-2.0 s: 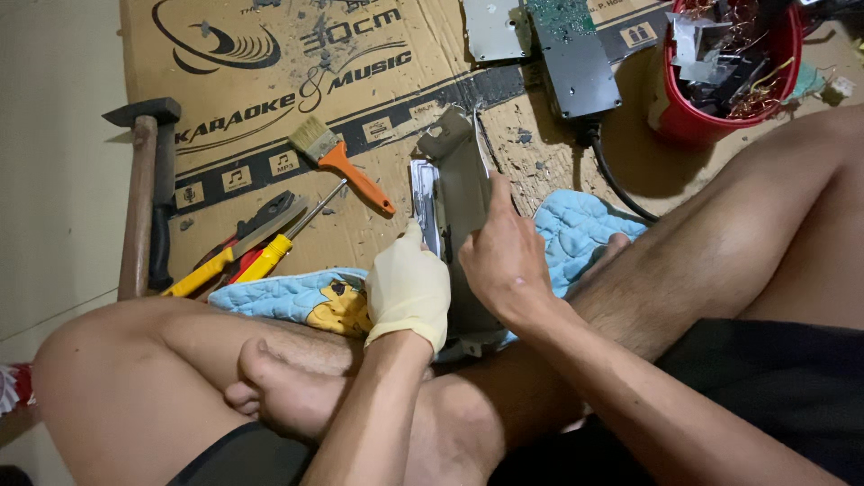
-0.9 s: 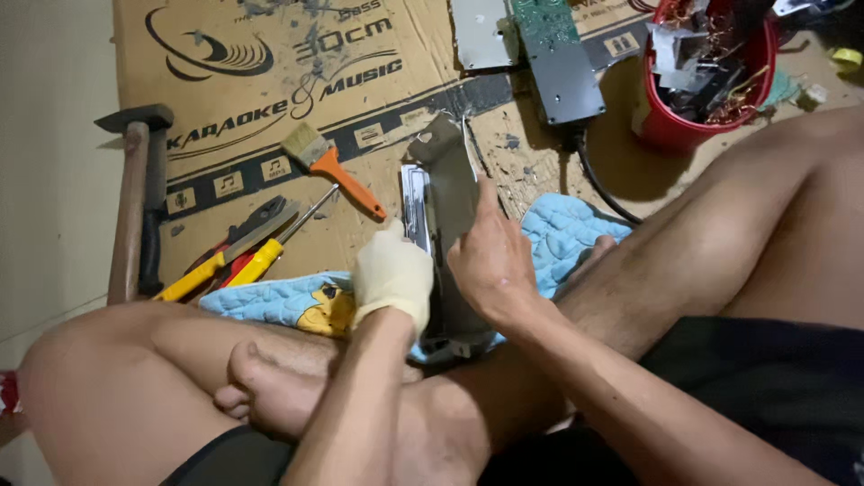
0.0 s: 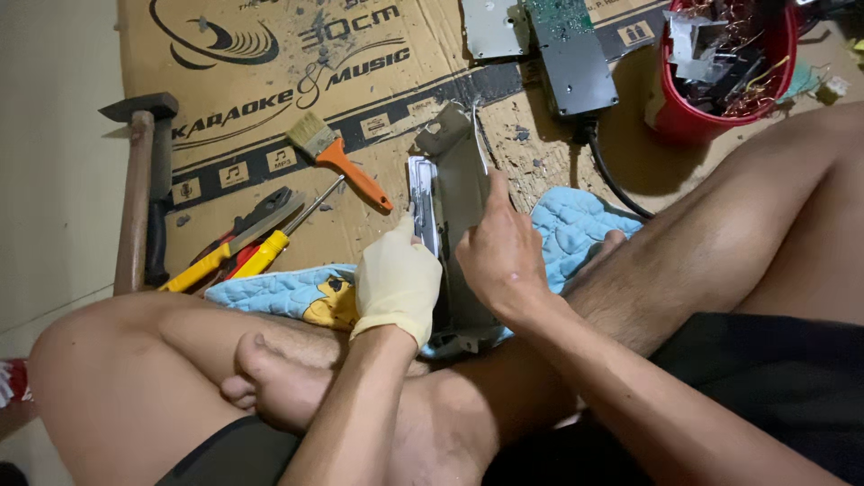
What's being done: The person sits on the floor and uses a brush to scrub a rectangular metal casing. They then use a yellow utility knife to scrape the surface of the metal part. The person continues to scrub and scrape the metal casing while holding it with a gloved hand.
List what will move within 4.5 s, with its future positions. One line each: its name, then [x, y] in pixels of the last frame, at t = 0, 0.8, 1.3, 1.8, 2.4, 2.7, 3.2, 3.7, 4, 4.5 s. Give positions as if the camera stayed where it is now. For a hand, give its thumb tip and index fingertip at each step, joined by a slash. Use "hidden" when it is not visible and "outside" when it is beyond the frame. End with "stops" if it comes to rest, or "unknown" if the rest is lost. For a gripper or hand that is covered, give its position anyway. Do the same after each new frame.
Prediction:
rectangular metal casing: [455, 220] [455, 219] [454, 221] [467, 201] [481, 187] [474, 186] [474, 185] [476, 183] [468, 189] [468, 187]
yellow-handled knife: [225, 251] [225, 251] [225, 251] [225, 251] [178, 269] [249, 235] [307, 192] [308, 179] [305, 179] [310, 165]
amber-handled screwdriver: [406, 210] [407, 209] [408, 209] [352, 241] [296, 272] [296, 272] hidden hidden hidden hidden
left hand: [411, 240]/[415, 218] [412, 230]/[414, 215] [410, 233]/[414, 214] [347, 244]/[362, 236] [274, 228]/[264, 217] [286, 226]/[283, 225] [395, 166]/[381, 177] [394, 171]/[387, 180] [392, 176]/[383, 186] [393, 169]/[393, 172]
right hand: [479, 229]/[488, 176] [477, 230]/[488, 173] [475, 230]/[483, 175] [490, 195]/[485, 139] [506, 183]/[500, 140] [498, 187]/[489, 148] [505, 184]/[498, 151] [505, 182]/[497, 152] [504, 182]/[487, 157] [512, 176]/[488, 149]

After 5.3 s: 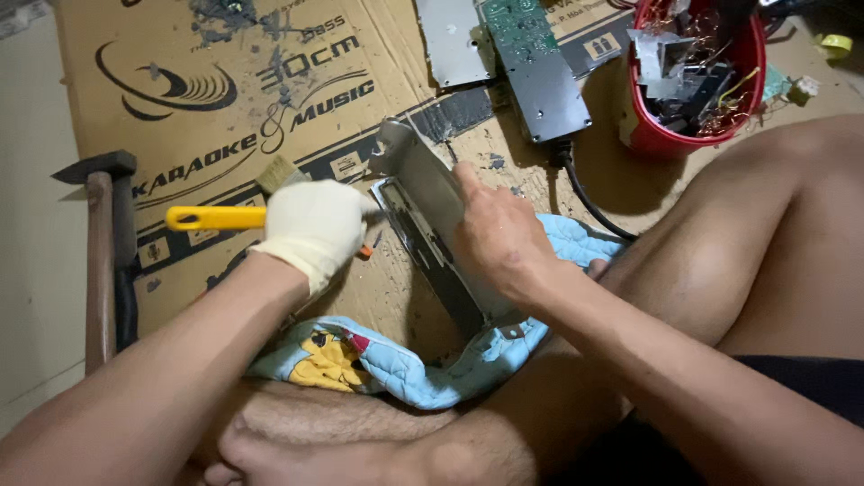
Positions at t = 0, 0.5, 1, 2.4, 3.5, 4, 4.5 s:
yellow-handled knife: [274, 216] [273, 216] [273, 213] [283, 249] [296, 255] [290, 241] [285, 254]
left hand: [358, 221]/[369, 225] [358, 218]/[378, 209] [358, 214]/[367, 215] [353, 219]/[363, 228] [370, 211]/[376, 224] [357, 209]/[363, 220] [361, 227]/[366, 238]

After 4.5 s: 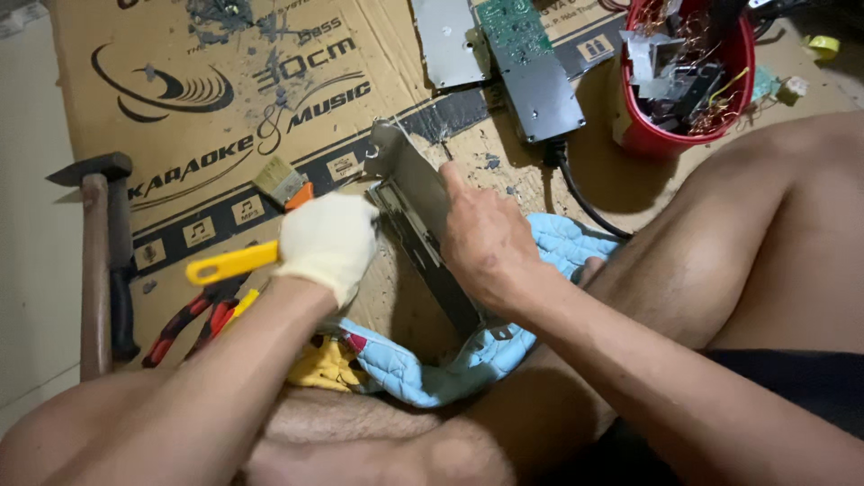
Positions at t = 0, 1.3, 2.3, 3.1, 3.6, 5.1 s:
yellow-handled knife: [283, 251] [283, 251] [293, 264] [292, 273] [282, 269] [277, 265]
left hand: [360, 226]/[365, 237] [363, 236]/[378, 222] [380, 255]/[396, 243] [375, 254]/[391, 239] [364, 246]/[377, 232] [358, 238]/[370, 222]
right hand: [477, 226]/[450, 196] [480, 220]/[460, 186] [481, 220]/[458, 186] [481, 218]/[461, 168] [480, 221]/[462, 176] [475, 222]/[466, 185]

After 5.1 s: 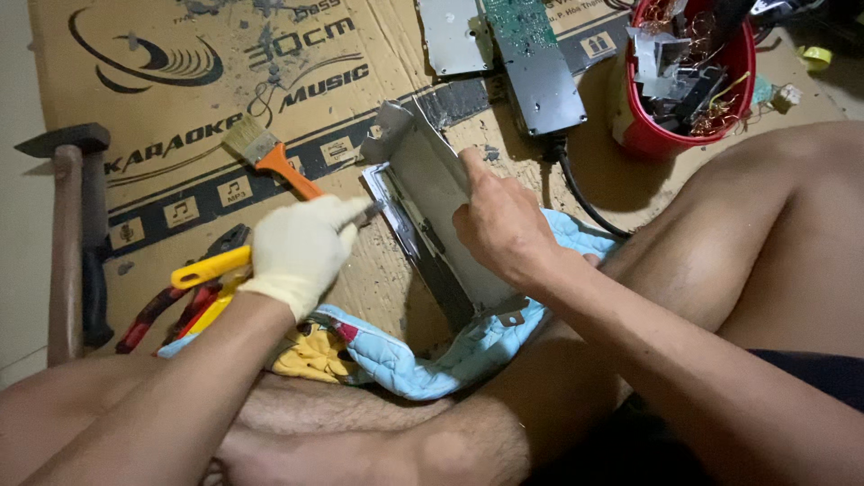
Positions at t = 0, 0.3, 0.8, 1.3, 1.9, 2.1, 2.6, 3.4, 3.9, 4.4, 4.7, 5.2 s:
rectangular metal casing: [437, 219] [439, 217] [438, 216] [437, 216] [437, 218] [436, 215] [435, 217] [435, 214] [435, 216] [440, 213] [458, 207] [454, 208]
yellow-handled knife: [265, 251] [277, 254] [272, 244] [267, 233] [261, 211] [261, 204] [265, 201] [259, 191] [259, 194] [254, 197] [248, 172] [261, 183]
left hand: [350, 226]/[363, 211] [368, 236]/[384, 220] [361, 229]/[377, 217] [358, 224]/[361, 217] [348, 207]/[354, 205] [343, 195]/[349, 200] [338, 193]/[349, 199] [345, 186]/[350, 186] [351, 191]/[345, 196] [350, 190]/[360, 183] [345, 174]/[346, 178] [354, 177]/[352, 183]
right hand: [473, 213]/[465, 176] [471, 215]/[464, 177] [473, 211]/[463, 177] [477, 210]/[462, 163] [478, 213]/[459, 177] [478, 212]/[457, 171] [482, 215]/[457, 186] [485, 215]/[459, 184] [479, 216]/[458, 191] [473, 212]/[459, 170] [483, 185]/[458, 140] [475, 198]/[464, 157]

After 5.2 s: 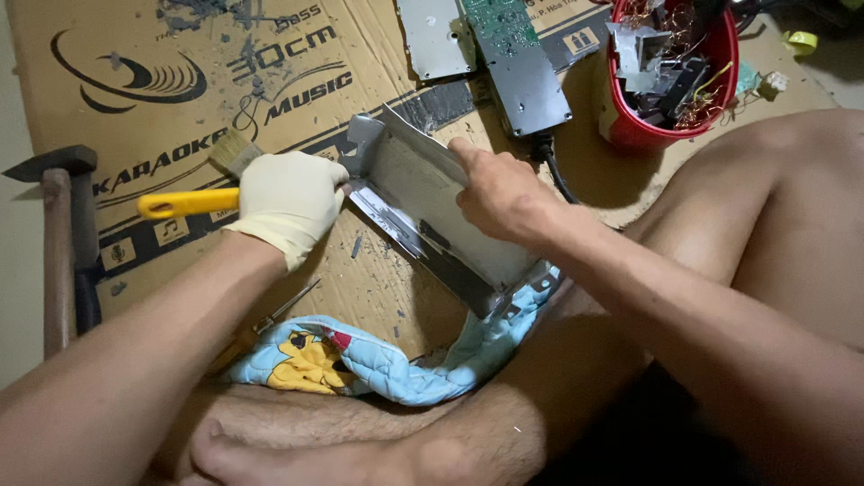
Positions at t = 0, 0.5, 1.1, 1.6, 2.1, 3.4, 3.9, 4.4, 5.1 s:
rectangular metal casing: [443, 212] [411, 214] [397, 265] [389, 263] [389, 266] [374, 271] stops
yellow-handled knife: [248, 197] [230, 284] [348, 303] [357, 310] [364, 308] [341, 304] [338, 308] [362, 299] [364, 278]
left hand: [342, 186]/[341, 192] [281, 233]/[296, 228] [347, 219]/[341, 222] [357, 228]/[352, 232] [365, 229]/[360, 232] [343, 223]/[341, 225] [341, 233]/[340, 235] [363, 226]/[361, 229] [357, 222]/[356, 224]
right hand: [462, 202]/[450, 161] [426, 192]/[428, 167] [440, 268]/[427, 243] [432, 272]/[421, 240] [430, 273]/[420, 240] [422, 275]/[411, 237] [429, 264]/[414, 236] [422, 268]/[409, 235] [420, 273]/[403, 244]

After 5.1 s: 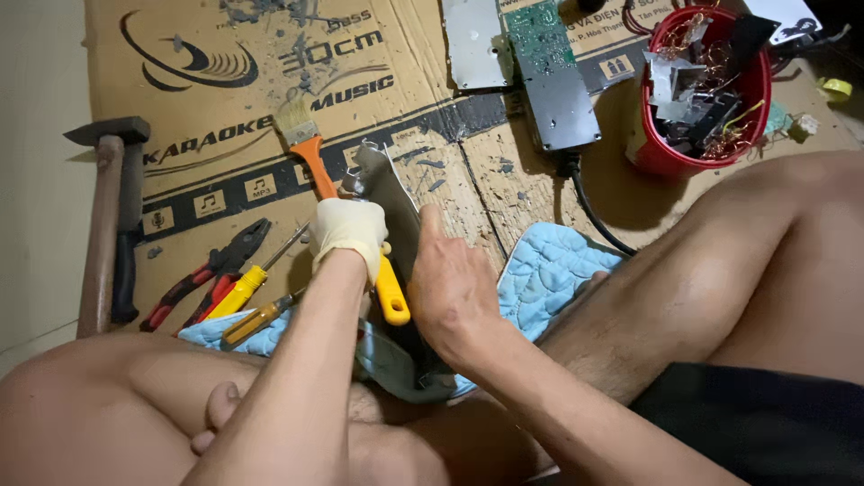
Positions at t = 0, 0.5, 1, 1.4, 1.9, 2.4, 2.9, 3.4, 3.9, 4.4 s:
rectangular metal casing: [400, 257] [398, 256] [400, 255] [400, 254] [398, 256] [410, 252] [418, 249] [414, 250] [414, 251] [431, 242]
yellow-handled knife: [383, 270] [382, 281] [384, 277] [390, 282] [383, 276] [245, 287] [252, 279] [255, 257] [251, 271] [317, 289]
left hand: [383, 215]/[381, 218] [385, 229]/[384, 231] [389, 227]/[389, 228] [393, 231]/[393, 232] [383, 229]/[384, 231] [335, 225]/[344, 232] [343, 241]/[341, 249] [336, 235]/[337, 246] [338, 234]/[330, 245] [288, 263]/[305, 258]
right hand: [440, 269]/[427, 239] [441, 264]/[430, 231] [436, 267]/[428, 237] [439, 269]/[428, 236] [440, 265]/[427, 236] [452, 246]/[431, 212] [466, 225]/[448, 211] [470, 227]/[445, 212] [464, 236]/[442, 210] [465, 227]/[458, 207]

